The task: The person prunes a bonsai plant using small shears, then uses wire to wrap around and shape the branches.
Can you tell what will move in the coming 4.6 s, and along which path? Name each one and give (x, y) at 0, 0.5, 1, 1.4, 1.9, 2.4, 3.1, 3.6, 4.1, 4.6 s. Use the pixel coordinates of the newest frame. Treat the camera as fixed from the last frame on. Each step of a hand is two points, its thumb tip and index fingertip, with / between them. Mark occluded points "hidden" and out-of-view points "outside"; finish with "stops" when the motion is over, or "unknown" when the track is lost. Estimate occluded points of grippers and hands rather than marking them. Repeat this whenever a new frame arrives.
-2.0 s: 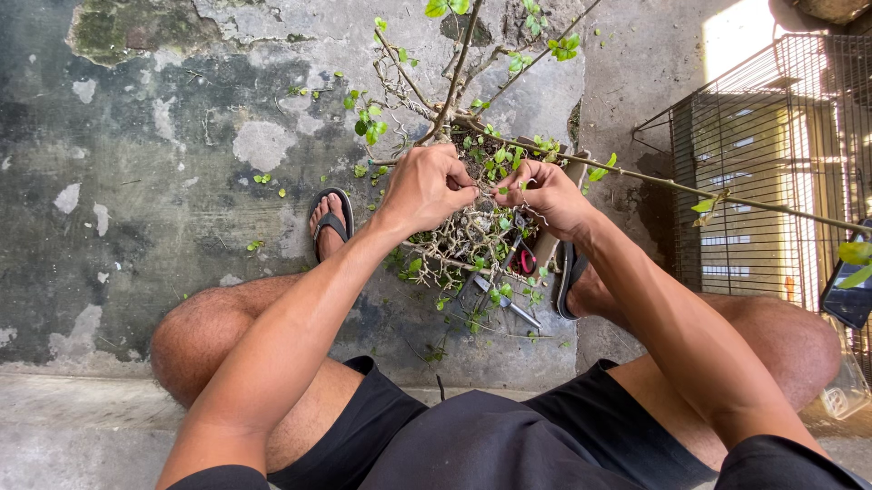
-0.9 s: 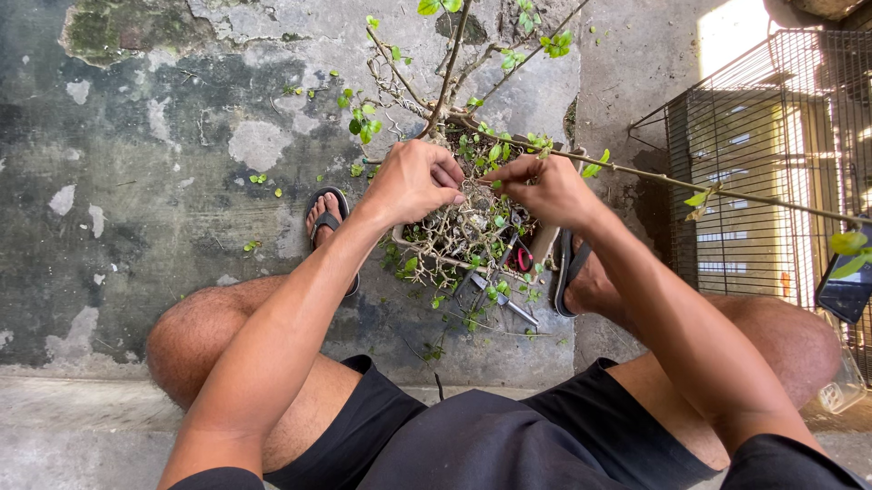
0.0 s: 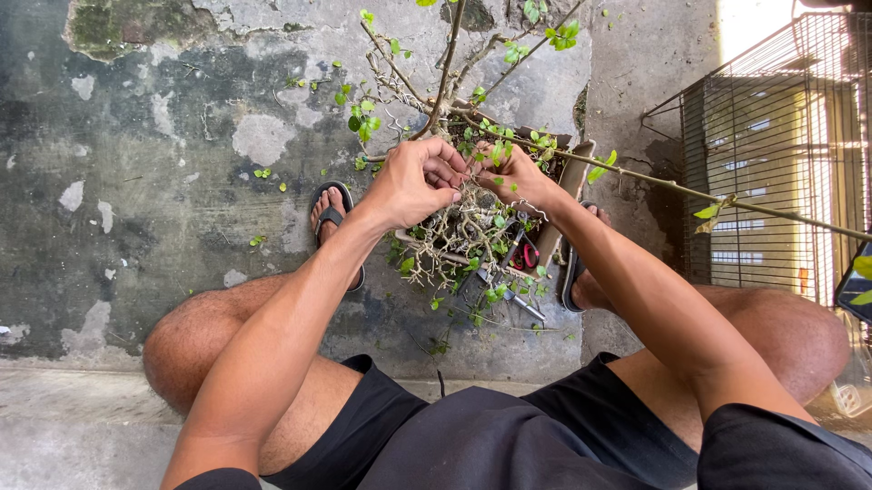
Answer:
thin bonsai wire: (473, 169) (480, 190) (481, 191) (486, 190) (491, 189) (496, 189) (467, 158) (488, 176) (495, 180) (499, 190)
left hand: (456, 195)/(460, 171) (463, 189)/(462, 180) (466, 188)/(465, 184) (465, 192)/(460, 189) (467, 189)/(465, 186) (467, 166)/(467, 175) (463, 169)/(453, 193) (471, 190)/(465, 184) (469, 191)/(470, 182) (472, 190)/(472, 179)
right hand: (476, 177)/(473, 181) (509, 196)/(485, 201) (492, 206)/(503, 199) (458, 193)/(471, 182) (460, 161)/(460, 127) (528, 193)/(521, 182) (468, 135)/(456, 137) (510, 148)/(503, 147) (523, 165)/(517, 170) (523, 205)/(532, 203)

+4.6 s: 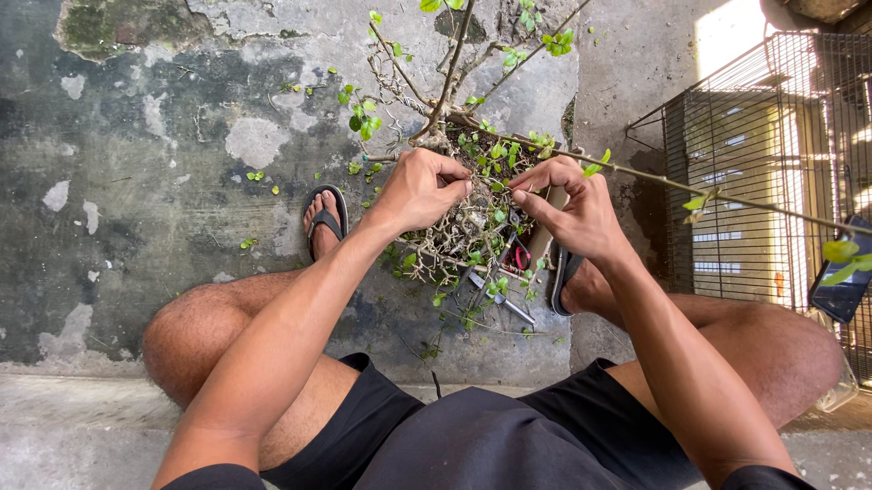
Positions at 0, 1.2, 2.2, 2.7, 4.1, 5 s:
thin bonsai wire: (493, 185) hidden (464, 170) (464, 167) (478, 167) (477, 182)
left hand: (467, 186)/(467, 175) (458, 184)/(459, 188) (446, 179)/(454, 173) (450, 158)/(445, 151) (464, 181)/(464, 171) (459, 198)/(460, 175)
right hand: (517, 200)/(526, 197) (436, 155)/(448, 155) (483, 176)/(466, 143) (471, 178)/(468, 162) (494, 160)/(491, 159) (496, 196)/(490, 178)

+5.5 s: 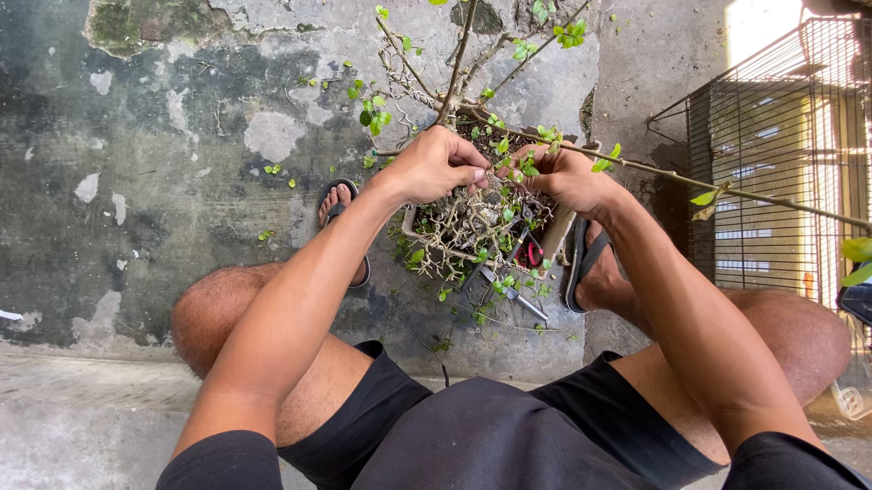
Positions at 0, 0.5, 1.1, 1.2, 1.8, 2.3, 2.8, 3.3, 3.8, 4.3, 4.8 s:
thin bonsai wire: (499, 173) (502, 173) (501, 175) (500, 173) (504, 176) (505, 183) (504, 181) (496, 178) (492, 158) (486, 161) (497, 176)
left hand: (480, 175)/(487, 172) (481, 174)/(486, 171) (481, 168)/(486, 166) (480, 165)/(487, 163) (492, 161)/(490, 164) (492, 167)/(492, 168) (492, 166)/(492, 169) (472, 172)/(475, 164) (478, 178)/(481, 175) stops
right hand: (516, 184)/(505, 171) (520, 187)/(507, 179) (518, 190)/(509, 181) (518, 189)/(510, 179) (520, 186)/(550, 154) (519, 189)/(556, 182) (516, 192)/(524, 180) (523, 178)/(515, 176) (496, 137)/(507, 130) (484, 144)/(500, 149) (508, 177)/(509, 181)

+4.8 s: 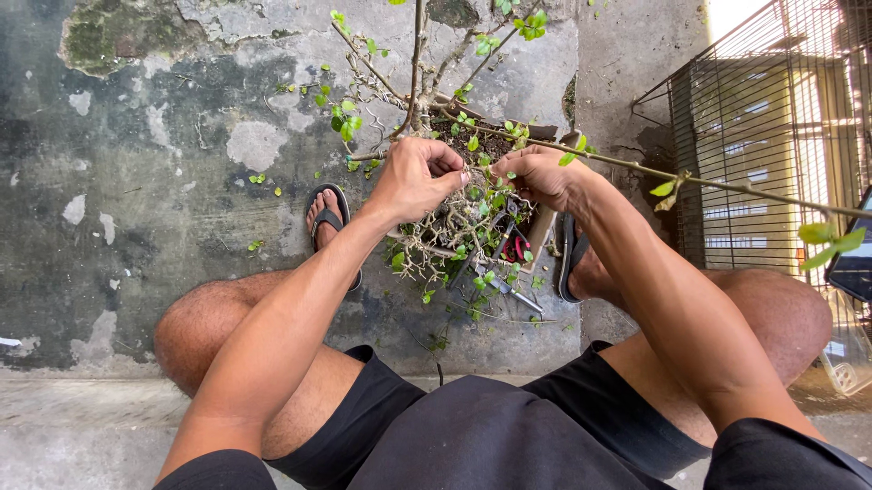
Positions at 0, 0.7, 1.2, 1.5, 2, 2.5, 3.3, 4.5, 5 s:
left hand: (464, 177)/(459, 172) (446, 180)/(459, 161) (449, 183)/(468, 161) (457, 167)/(467, 167) (467, 167)/(460, 176) (468, 168)/(465, 176) (468, 168)/(465, 175) (460, 153)/(466, 165) (452, 179)/(464, 163)
right hand: (493, 171)/(495, 175) (495, 172)/(502, 177) (494, 170)/(497, 174) (495, 167)/(499, 174) (492, 166)/(502, 175) (500, 181)/(502, 186) (493, 202)/(502, 200) (496, 195)/(505, 187) (501, 191)/(484, 175)

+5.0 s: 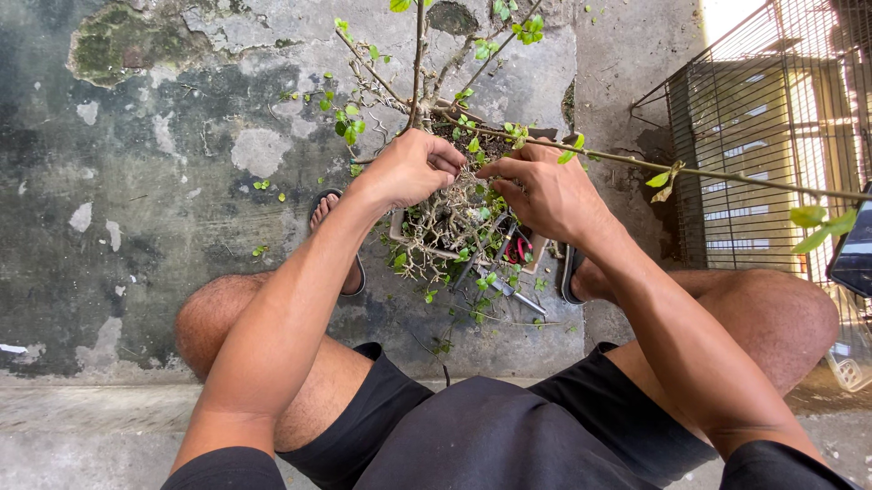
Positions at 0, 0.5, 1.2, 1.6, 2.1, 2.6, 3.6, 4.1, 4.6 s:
right hand: (500, 189)/(483, 174) (492, 190)/(484, 177) (478, 150)/(482, 151) (484, 156)/(493, 158) (479, 154)/(475, 151) (475, 157)/(468, 143) (495, 184)/(489, 172) (490, 183)/(485, 182) (502, 185)/(492, 180)

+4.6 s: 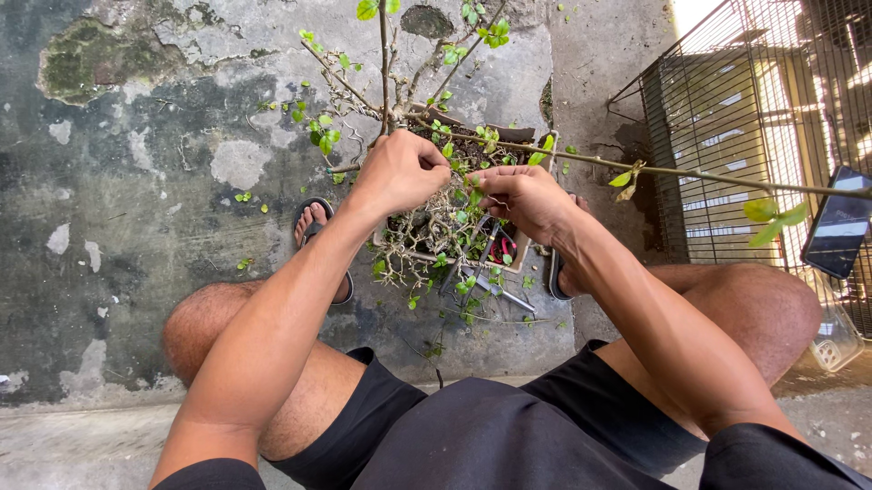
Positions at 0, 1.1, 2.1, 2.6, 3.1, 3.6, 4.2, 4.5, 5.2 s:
right hand: (480, 185)/(471, 181) (484, 185)/(503, 167) (461, 158)/(472, 153) (465, 158)/(469, 151) (466, 154)/(457, 147) (456, 157)/(460, 146) (454, 145)/(457, 153) (462, 162)/(463, 163) (469, 181)/(462, 182)

